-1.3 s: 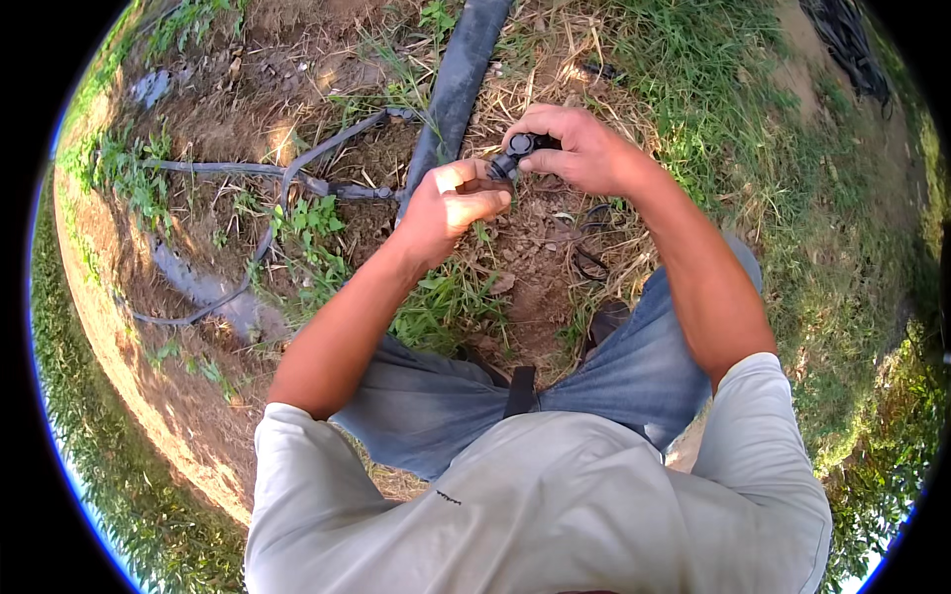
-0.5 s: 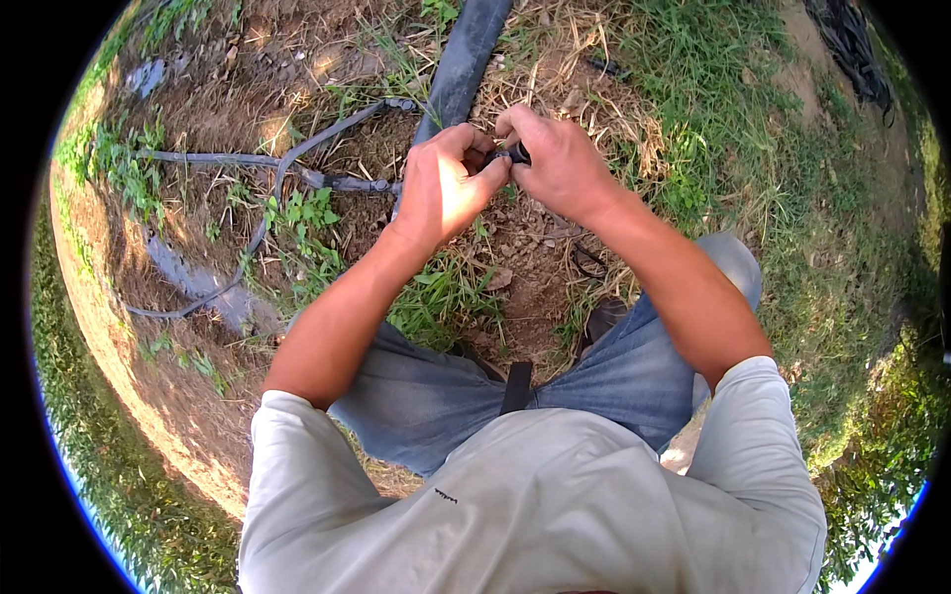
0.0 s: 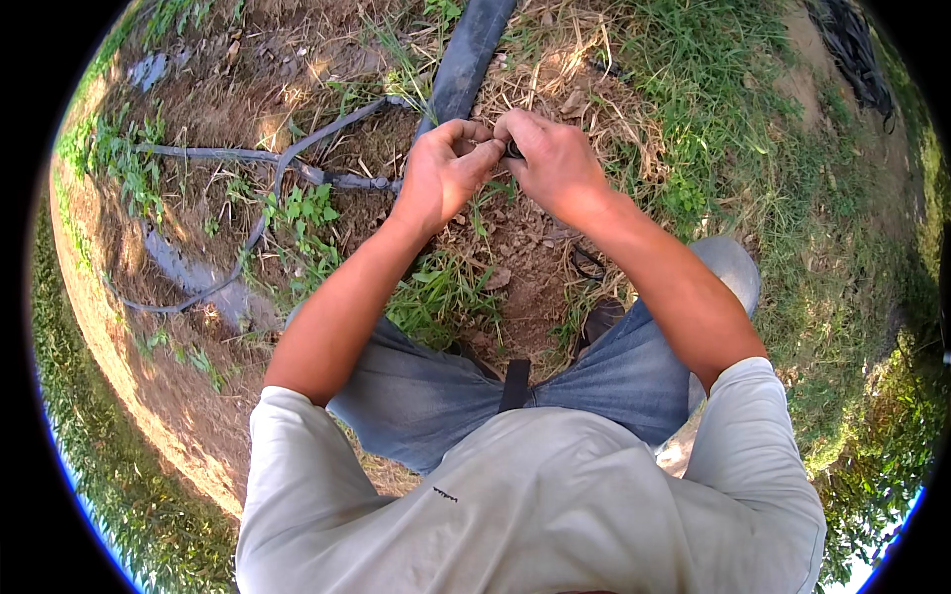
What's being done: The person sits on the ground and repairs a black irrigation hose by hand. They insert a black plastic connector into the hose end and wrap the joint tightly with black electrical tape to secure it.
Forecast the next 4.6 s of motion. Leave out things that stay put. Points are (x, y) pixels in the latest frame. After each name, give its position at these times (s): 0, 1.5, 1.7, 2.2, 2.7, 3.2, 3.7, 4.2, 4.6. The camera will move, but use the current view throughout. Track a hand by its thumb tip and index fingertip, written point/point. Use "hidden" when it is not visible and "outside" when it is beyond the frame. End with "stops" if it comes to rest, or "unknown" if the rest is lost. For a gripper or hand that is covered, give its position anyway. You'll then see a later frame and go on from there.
black plastic valve connector: (510, 148) (691, 23) (686, 21) (727, 33) (662, 82) (528, 122) (530, 67) (516, 102) (495, 167)
black-handled scissors: (585, 263) (585, 263) (594, 240) (571, 196) (565, 102) stops
left hand: (499, 145)/(494, 141) (566, 232)/(565, 217) (568, 243)/(569, 222) (559, 197)/(546, 189) (455, 133)/(434, 119) (494, 140)/(481, 121) (529, 99)/(490, 97) (555, 134)/(535, 138) (464, 176)/(458, 174)
right hand: (510, 154)/(510, 132) (700, 35)/(704, 23) (699, 40)/(701, 30) (734, 47)/(734, 39) (677, 97)/(664, 82) (538, 139)/(513, 109) (538, 78)/(503, 71) (535, 103)/(492, 95) (516, 166)/(475, 154)

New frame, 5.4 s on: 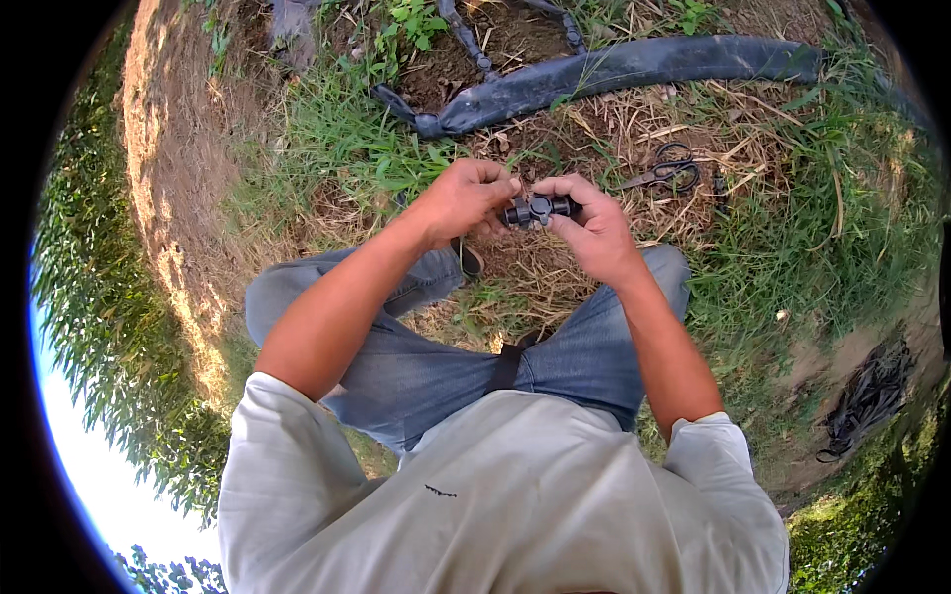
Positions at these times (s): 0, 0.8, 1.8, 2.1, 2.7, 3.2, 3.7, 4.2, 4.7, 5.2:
black plastic valve connector: (538, 209) (609, 209) outside outside (632, 18) (599, 59) (594, 64) (556, 62) (514, 46) (520, 124)
wide black irrigation hose: (565, 77) (572, 77) outside outside outside (595, 24) (614, 35) (613, 44) (573, 32) (560, 63)
left hand: (516, 184)/(510, 194) (463, 132)/(463, 85) outside outside outside outside outside (558, 18)/(542, 1) (499, 11)/outside (452, 38)/(469, 59)
right hand: (548, 219)/(540, 185) (617, 227)/(610, 195) (568, 3)/outside outside (618, 18)/(619, 14) (580, 61)/(603, 46) (574, 54)/(607, 50) (535, 61)/(569, 70) (492, 51)/(494, 62) (496, 125)/(511, 116)

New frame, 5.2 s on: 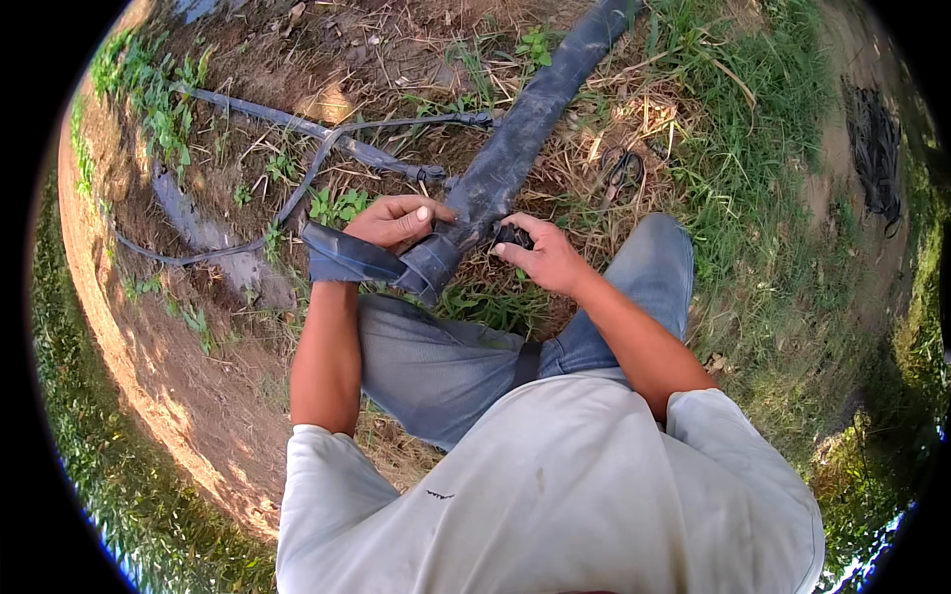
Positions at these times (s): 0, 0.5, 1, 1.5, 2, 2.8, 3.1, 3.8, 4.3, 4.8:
black plastic valve connector: (511, 236) (508, 242) (499, 245) (506, 249) (497, 249) (500, 250) (507, 260) (502, 235) (497, 229) (497, 243)
left hand: (426, 213)/(445, 218) (470, 220)/(445, 217) (482, 224)/(479, 229) (489, 227)/(486, 225) (483, 227)/(482, 224) (483, 230)/(484, 225) (482, 229)/(483, 225) (487, 204)/(488, 188) (481, 203)/(480, 200) (478, 212)/(479, 208)
right hand: (498, 249)/(500, 235) (497, 257)/(502, 239) (496, 256)/(501, 238) (500, 255)/(508, 248) (485, 249)/(490, 270) (485, 260)/(496, 258) (489, 241)/(493, 272) (494, 258)/(505, 212) (493, 248)/(510, 235) (488, 255)/(498, 248)

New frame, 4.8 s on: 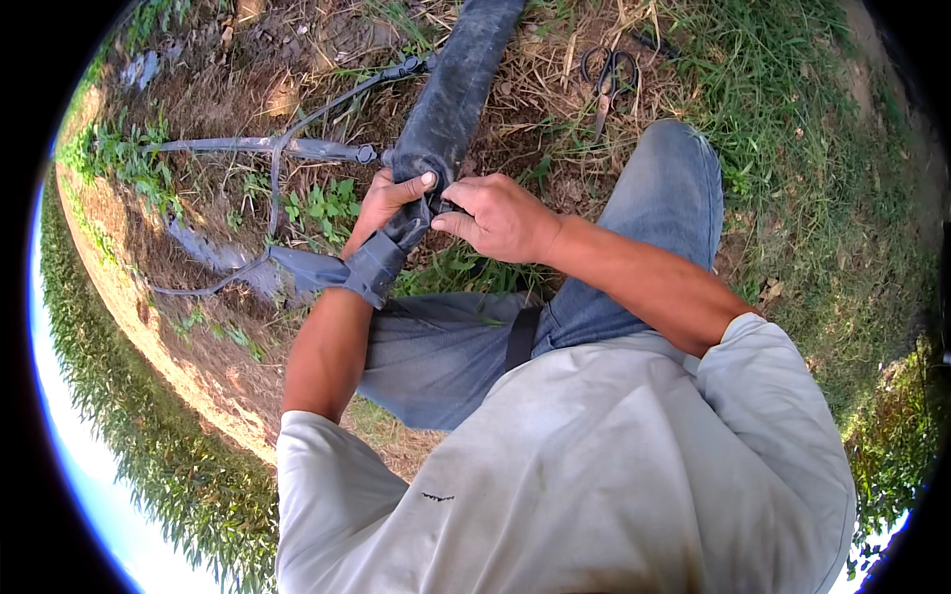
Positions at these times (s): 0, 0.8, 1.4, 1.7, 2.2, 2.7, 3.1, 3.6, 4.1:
black plastic valve connector: (449, 206) (440, 198) (459, 176) (451, 145) (431, 112) (413, 87) (407, 157) (416, 159) (410, 106)
wide black irrigation hose: (444, 113) (419, 106) (437, 106) (439, 100) (421, 74) (402, 59) (400, 96) (418, 99) (411, 73)
left hand: (429, 173)/(433, 167) (390, 151)/(405, 137) (408, 162)/(416, 156) (406, 166)/(411, 161) (248, 164)/(298, 159) (361, 170)/(348, 125) (355, 178)/(353, 143) (369, 163)/(370, 166) (371, 112)/(362, 131)
right hand: (438, 225)/(454, 211) (427, 216)/(439, 186) (440, 193)/(454, 164) (438, 163)/(436, 149) (414, 129)/(419, 110) (397, 108)/(407, 88) (408, 176)/(417, 142) (419, 179)/(430, 138) (438, 97)/(418, 88)

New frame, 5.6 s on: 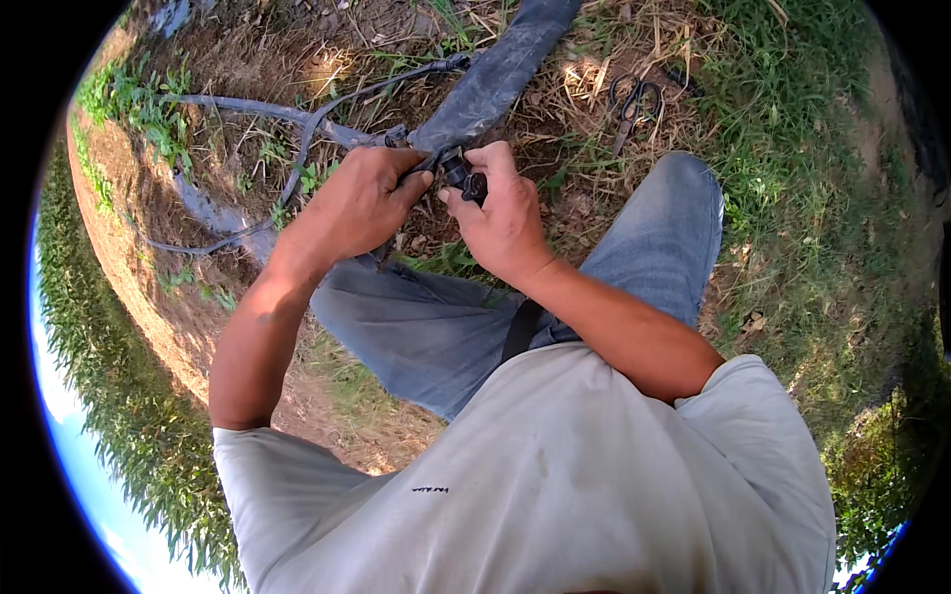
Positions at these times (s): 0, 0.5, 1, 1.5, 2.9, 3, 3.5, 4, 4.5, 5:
black plastic valve connector: (464, 177) (452, 178) (427, 265) (503, 174) (488, 155) (487, 154) (483, 158) (473, 169) (474, 176) (476, 150)
wide black irrigation hose: (467, 110) (459, 107) (483, 103) (464, 85) (468, 92) (462, 88) (460, 93) (463, 96) (465, 98) (460, 88)
left hand: (428, 176)/(419, 172) (410, 132)/(422, 163) (476, 148)/(476, 150) (453, 112)/(474, 122) (468, 118)/(470, 132) (459, 109)/(468, 126) (462, 113)/(457, 132) (464, 120)/(458, 135) (464, 128)/(469, 127) (458, 116)/(468, 126)
right hand: (447, 195)/(473, 160) (442, 194)/(449, 166) (461, 245)/(444, 235) (494, 188)/(505, 154) (471, 166)/(482, 158) (476, 168)/(481, 144) (471, 177)/(474, 160) (481, 177)/(472, 157) (488, 179)/(471, 161) (468, 164)/(469, 140)

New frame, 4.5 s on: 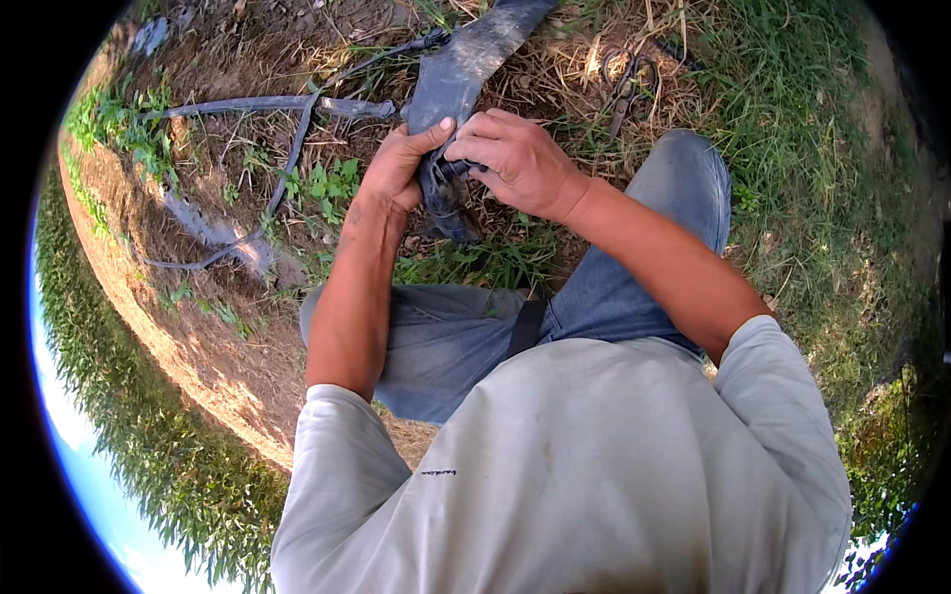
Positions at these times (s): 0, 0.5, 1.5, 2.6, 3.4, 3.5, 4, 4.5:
black plastic valve connector: (459, 166) (460, 138) (435, 122) (439, 74) (404, 96) (397, 98) (422, 118) (487, 154)
wide black irrigation hose: (446, 85) (439, 74) (429, 65) (402, 53) (415, 66) (409, 65) (428, 70) (467, 98)
left hand: (446, 116)/(453, 115) (439, 104)/(452, 114) (414, 91)/(441, 110) (386, 133)/(382, 115) (393, 140)/(413, 115) (392, 138)/(412, 111) (406, 141)/(417, 111) (427, 161)/(442, 143)
right hand: (475, 169)/(455, 150) (453, 154)/(452, 129) (457, 118)/(443, 114) (437, 97)/(427, 62) (426, 97)/(396, 81) (421, 93)/(387, 84) (451, 114)/(416, 107) (485, 171)/(489, 149)

